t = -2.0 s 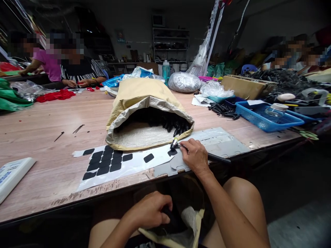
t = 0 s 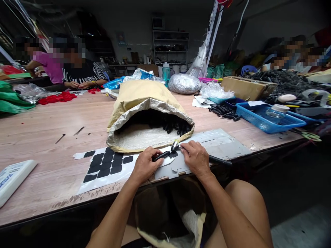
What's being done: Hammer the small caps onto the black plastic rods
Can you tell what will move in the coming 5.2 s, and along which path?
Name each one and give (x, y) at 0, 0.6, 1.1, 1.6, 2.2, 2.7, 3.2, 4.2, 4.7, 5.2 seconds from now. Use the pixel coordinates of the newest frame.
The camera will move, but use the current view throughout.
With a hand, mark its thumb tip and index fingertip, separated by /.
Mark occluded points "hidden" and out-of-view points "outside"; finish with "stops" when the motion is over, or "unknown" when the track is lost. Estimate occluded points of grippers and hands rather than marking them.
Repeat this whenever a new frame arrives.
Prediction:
small hammer with black handle: (200, 154) (188, 162) (192, 163) (200, 155) (201, 155) (201, 154) (200, 155) (201, 155) (201, 155) (187, 161)
black plastic rod: hidden hidden hidden hidden hidden hidden hidden (164, 132) (158, 156) (158, 156)
left hand: (162, 159)/(163, 155) (161, 160)/(161, 156) (161, 160)/(162, 156) (160, 155)/(162, 156) (159, 150)/(156, 160) (168, 219)/(168, 219) (182, 224)/(185, 218) (163, 135)/(160, 135) (159, 160)/(158, 157) (158, 159)/(159, 156)
right hand: (184, 149)/(181, 146) (173, 154)/(166, 148) (178, 153)/(172, 147) (184, 149)/(181, 146) (183, 149)/(181, 146) (183, 149)/(181, 146) (183, 149)/(181, 146) (183, 149)/(181, 146) (184, 148)/(180, 144) (171, 152)/(165, 145)

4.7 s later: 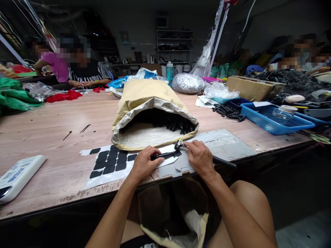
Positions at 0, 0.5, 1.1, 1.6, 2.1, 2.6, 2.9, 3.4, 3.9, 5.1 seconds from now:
small hammer with black handle: (204, 154) (192, 160) (192, 162) (201, 151) stops
right hand: (188, 148)/(184, 143) (175, 151)/(169, 144) (177, 152)/(170, 147) (184, 146)/(181, 143) stops

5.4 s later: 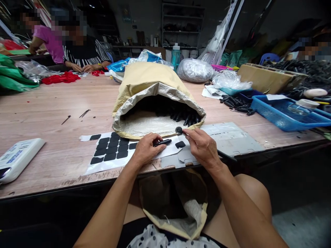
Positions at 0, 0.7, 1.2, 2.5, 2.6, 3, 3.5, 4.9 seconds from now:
small hammer with black handle: (204, 145) (194, 148) (204, 141) (204, 140) stops
right hand: (189, 136)/(182, 130) (179, 141)/(171, 133) (187, 132)/(182, 128) (188, 133)/(186, 130) stops

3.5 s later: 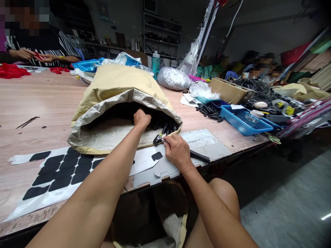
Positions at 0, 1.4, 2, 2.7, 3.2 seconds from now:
small hammer with black handle: (183, 149) (183, 150) (170, 165) (172, 167) (186, 148)
left hand: (150, 117)/(146, 114) (141, 158)/(141, 154) (141, 160)/(141, 156) stops
right hand: (166, 143)/(164, 139) (167, 143)/(164, 139) (156, 154)/(149, 147) (159, 156)/(151, 149) (170, 140)/(166, 137)

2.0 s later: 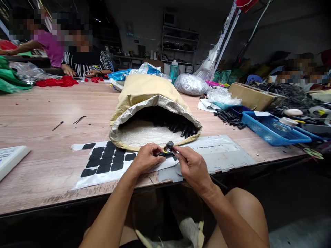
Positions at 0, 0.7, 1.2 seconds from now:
small hammer with black handle: (193, 165) (195, 167) (206, 151)
right hand: (180, 153)/(174, 146) (182, 155)/(174, 148) (190, 142)/(186, 139)

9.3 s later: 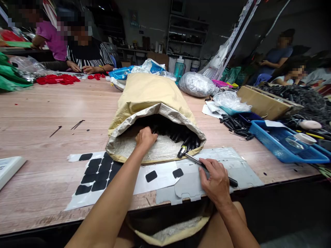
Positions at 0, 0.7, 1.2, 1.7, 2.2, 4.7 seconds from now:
small hammer with black handle: (206, 167) (207, 186) (194, 192) (195, 196) (204, 166) (205, 167)
right hand: (203, 168)/(200, 160) (203, 180)/(198, 170) (187, 190)/(180, 173) (189, 189)/(182, 173) (196, 161)/(190, 155) (195, 161)/(192, 155)

